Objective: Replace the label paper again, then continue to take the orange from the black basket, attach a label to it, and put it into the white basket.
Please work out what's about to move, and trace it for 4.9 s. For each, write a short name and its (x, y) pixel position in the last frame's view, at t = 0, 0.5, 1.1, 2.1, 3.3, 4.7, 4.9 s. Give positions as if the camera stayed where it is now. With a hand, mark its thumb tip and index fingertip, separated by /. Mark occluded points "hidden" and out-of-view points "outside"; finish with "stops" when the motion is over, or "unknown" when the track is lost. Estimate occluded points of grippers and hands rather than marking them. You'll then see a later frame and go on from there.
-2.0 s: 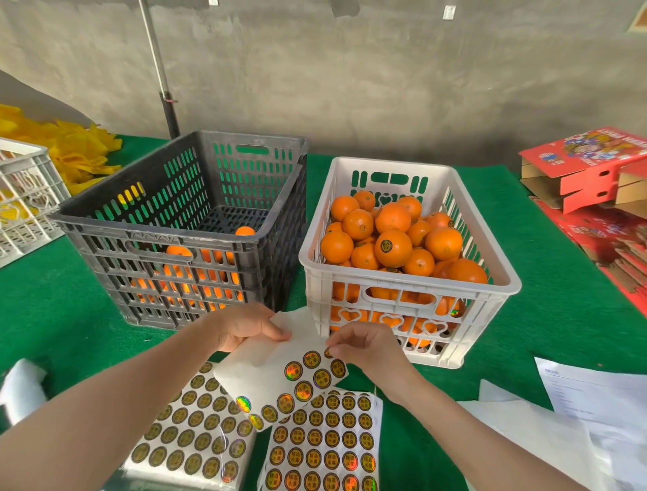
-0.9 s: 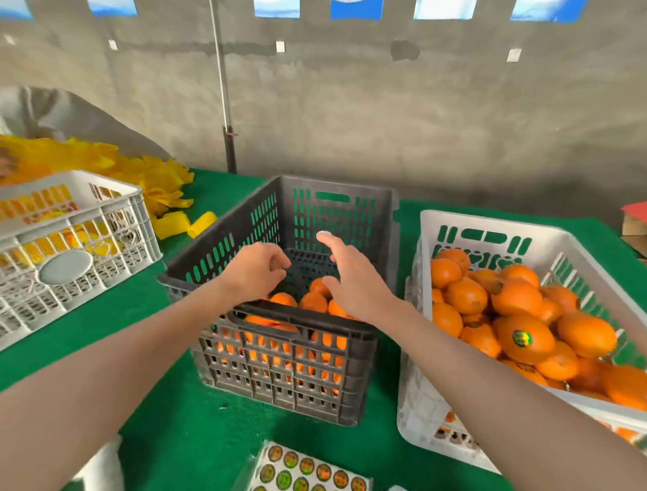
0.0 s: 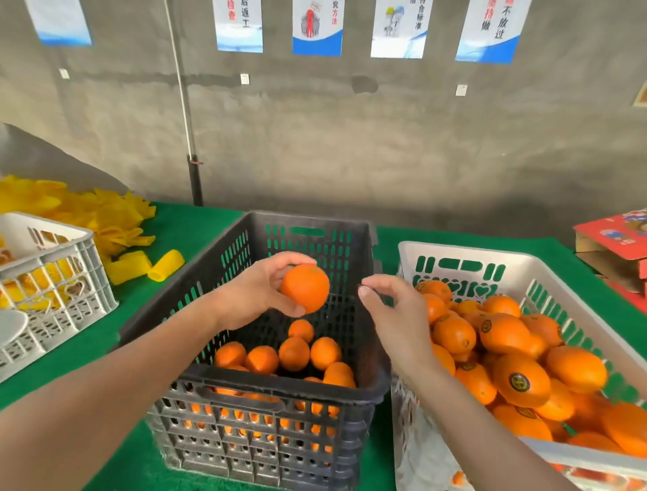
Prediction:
orange: (304, 288) (376, 319) (438, 363) (540, 316) (563, 332) stops
round holographic sticker: (361, 286) (399, 328) hidden hidden hidden hidden hidden
round holographic sticker: hidden hidden hidden hidden hidden outside (481, 486)
left hand: (303, 320)/(318, 267) (381, 290)/(398, 296) (442, 329)/(447, 326) (492, 379)/(483, 364) outside outside outside
right hand: (360, 287)/(358, 281) (390, 310)/(389, 315) (453, 360)/(466, 306) (541, 317)/(563, 282) outside outside outside/(479, 486)

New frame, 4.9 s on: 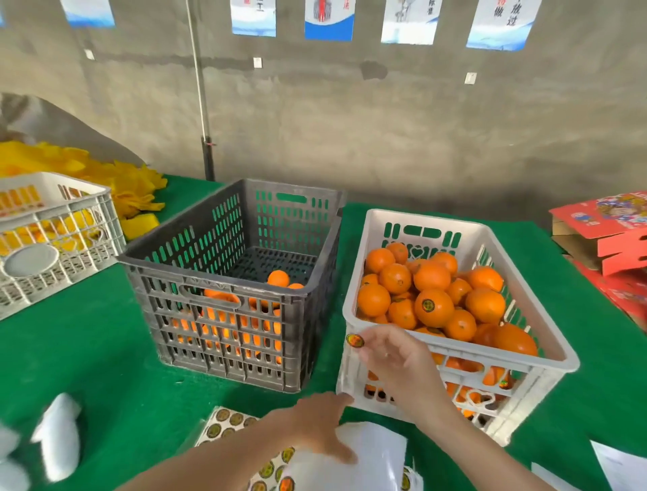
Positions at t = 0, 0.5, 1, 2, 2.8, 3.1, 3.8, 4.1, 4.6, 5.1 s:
partly used label sheet: (349, 461) hidden hidden hidden hidden hidden (343, 467) outside (348, 431) (345, 432)
orange: hidden hidden (231, 306) (319, 244) (381, 242) (416, 246) (407, 251) stops
round holographic sticker: (355, 340) (254, 210) (272, 222) (322, 237) (392, 239) (419, 237) hidden hidden hidden hidden
round holographic sticker: hidden hidden hidden hidden hidden hidden outside outside (350, 459) (356, 453)
left hand: (359, 454)/(354, 396) (230, 250)/(234, 248) (237, 315)/(238, 314) (321, 213)/(330, 233) (361, 237)/(370, 260) (368, 280)/(374, 271) (370, 301)/(380, 299) (351, 367)/(359, 342) (342, 435)/(349, 430) (346, 431)/(354, 432)
right hand: (355, 346)/(352, 338) (255, 240)/(253, 202) (268, 247)/(271, 214) (325, 226)/(324, 229) (365, 252)/(386, 218) (404, 252)/(424, 232) (359, 429)/(360, 404) (358, 433)/(342, 402) (374, 415)/(370, 407) (353, 441)/(354, 437)

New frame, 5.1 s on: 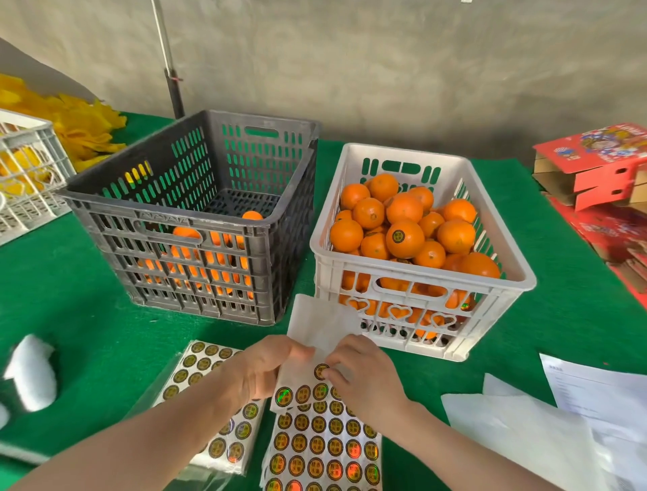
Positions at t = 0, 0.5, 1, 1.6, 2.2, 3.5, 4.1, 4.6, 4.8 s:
partly used label sheet: (311, 354) (318, 394) (319, 340) stops
orange: hidden hidden hidden (278, 257) (257, 190) (311, 189) (327, 202) (423, 178) (445, 185)
round holographic sticker: (321, 372) (318, 311) (215, 109) (238, 124) (247, 105) (306, 150) (332, 182) (435, 167) (451, 176)
left hand: (315, 354)/(323, 355) (312, 397)/(307, 386) (172, 181)/(179, 176) (252, 258)/(270, 247) (235, 191)/(258, 169) (297, 151)/(317, 149) (318, 169)/(340, 166) (366, 219)/(373, 205) (362, 226)/(369, 218)
right hand: (320, 362)/(322, 359) (324, 313)/(321, 316) (227, 150)/(227, 116) (254, 160)/(251, 131) (264, 140)/(263, 121) (320, 168)/(319, 168) (336, 192)/(338, 181) (405, 185)/(427, 155) (439, 195)/(461, 166)

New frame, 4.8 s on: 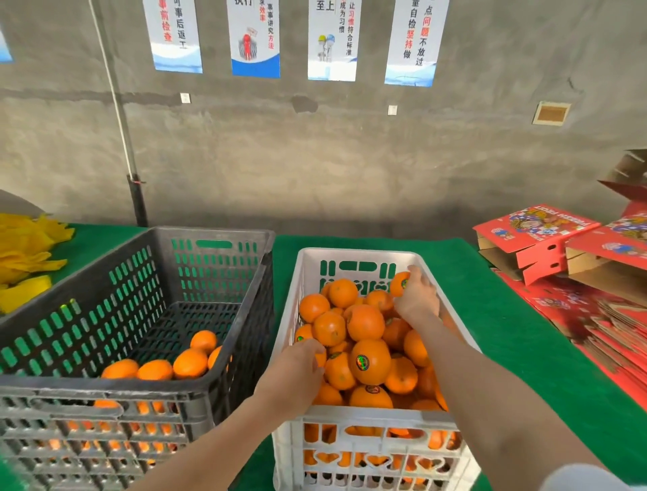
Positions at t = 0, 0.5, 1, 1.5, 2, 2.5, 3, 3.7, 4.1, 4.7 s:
orange: (402, 284) (382, 300) stops
round holographic sticker: hidden hidden hidden hidden hidden hidden outside (169, 268) (195, 271) (203, 278)
left hand: (321, 355)/(328, 342) (313, 354)/(317, 355) outside outside outside outside outside (151, 341)/(157, 332) unknown
right hand: (398, 299)/(413, 269) (307, 455)/(323, 475) outside outside outside outside outside (173, 309)/(171, 260) (188, 310)/(196, 260) (197, 289)/(201, 277)

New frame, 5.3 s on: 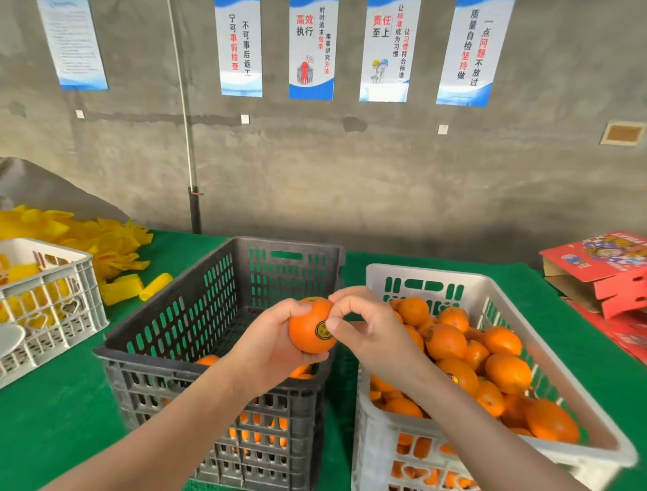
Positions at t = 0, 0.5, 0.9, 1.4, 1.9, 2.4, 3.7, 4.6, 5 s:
orange: (313, 325) (360, 364) (395, 363) (468, 301) (471, 308) (475, 314) stops
round holographic sticker: (325, 330) (383, 360) (423, 361) (477, 295) hidden hidden hidden hidden hidden
round holographic sticker: hidden hidden hidden hidden hidden hidden outside (332, 354) (293, 279)
left hand: (318, 310)/(330, 306) (376, 343)/(391, 349) (419, 342)/(423, 339) (407, 360)/(422, 358) (379, 380)/(390, 375) outside outside (304, 454)/(312, 449) (278, 376)/(279, 367)
right hand: (324, 319)/(326, 326) (367, 385)/(384, 347) (422, 352)/(427, 340) (463, 302)/(486, 283) (474, 327)/(467, 310) outside outside (340, 377)/(334, 363) (293, 316)/(292, 270)

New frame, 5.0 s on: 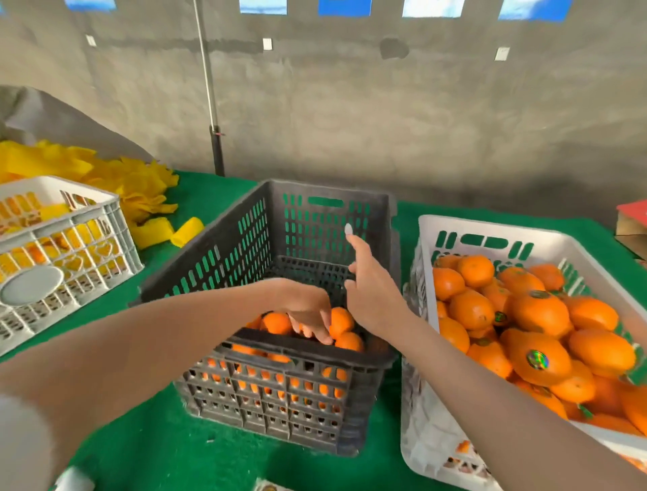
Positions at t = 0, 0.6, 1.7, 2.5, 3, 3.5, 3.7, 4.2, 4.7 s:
orange: hidden (331, 350) (395, 287) (523, 258) (533, 263) (533, 293) stops
round holographic sticker: (349, 231) (366, 227) (430, 297) (539, 251) hidden hidden hidden hidden hidden
left hand: (327, 337)/(325, 326) (327, 359)/(334, 340) (409, 242)/(407, 281) (479, 310)/(479, 315) (469, 324)/(471, 318) (449, 432)/(441, 385) outside/(398, 458) outside outside
right hand: (348, 275)/(348, 220) (358, 270)/(363, 225) (428, 288)/(439, 294) (502, 270)/(536, 227) (537, 260)/(547, 232) outside outside/(449, 485) outside outside

